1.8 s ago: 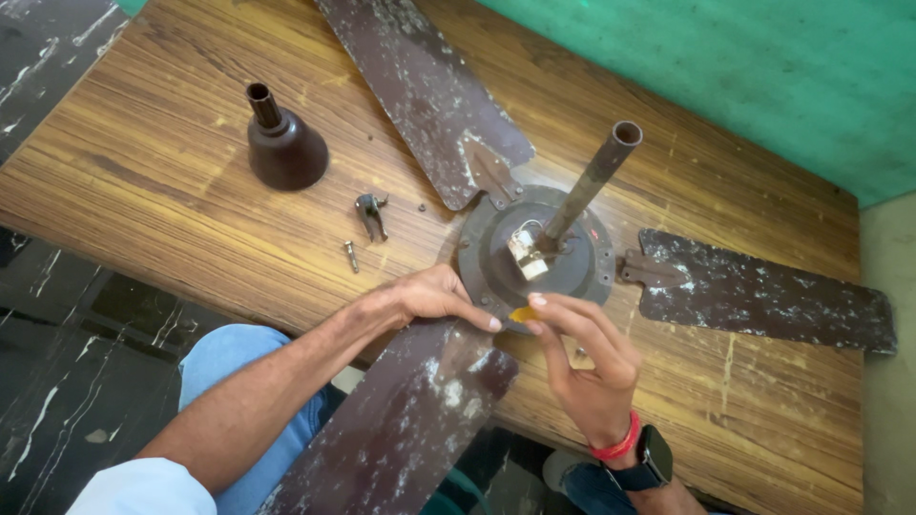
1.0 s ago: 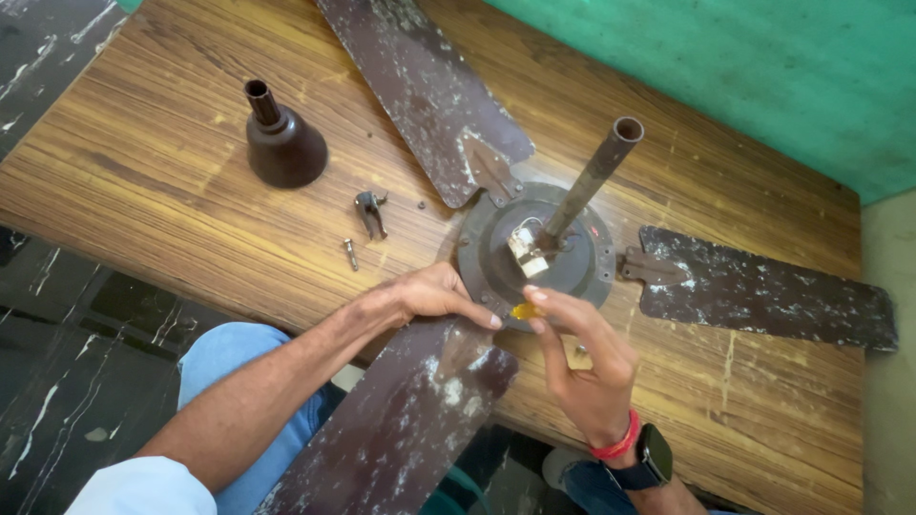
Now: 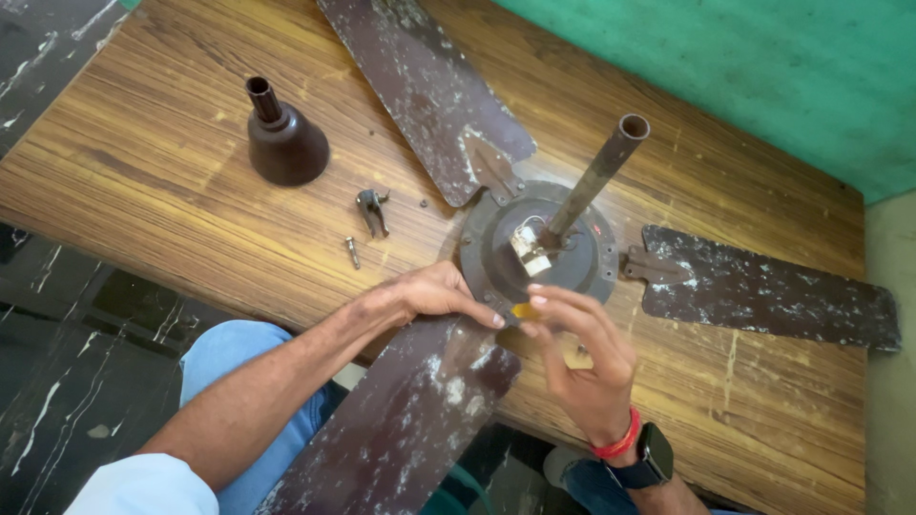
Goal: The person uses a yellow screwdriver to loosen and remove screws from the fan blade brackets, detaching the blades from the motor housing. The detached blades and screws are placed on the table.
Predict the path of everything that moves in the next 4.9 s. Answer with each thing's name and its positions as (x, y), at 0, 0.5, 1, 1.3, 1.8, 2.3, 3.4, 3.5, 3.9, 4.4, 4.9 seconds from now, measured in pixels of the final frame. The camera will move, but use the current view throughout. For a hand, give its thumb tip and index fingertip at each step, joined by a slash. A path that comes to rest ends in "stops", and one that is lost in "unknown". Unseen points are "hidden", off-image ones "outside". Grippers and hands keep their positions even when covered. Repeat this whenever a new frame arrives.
yellow screwdriver: (525, 310) (528, 310) (533, 310) (543, 313) (550, 311) (539, 307) hidden hidden hidden (651, 331) (627, 351)
small metal screw: hidden hidden (510, 316) (510, 316) (510, 316) (510, 316) (510, 314) (507, 313) (556, 318) (611, 324) (595, 348)
right hand: (529, 322)/(534, 297) (542, 316)/(539, 292) (551, 315)/(545, 290) (562, 317)/(560, 293) (558, 313)/(565, 281) (547, 314)/(556, 286) (518, 328)/(512, 301) (515, 327)/(507, 306) (545, 308)/(538, 294) (616, 333)/(618, 325) (602, 360)/(601, 346)

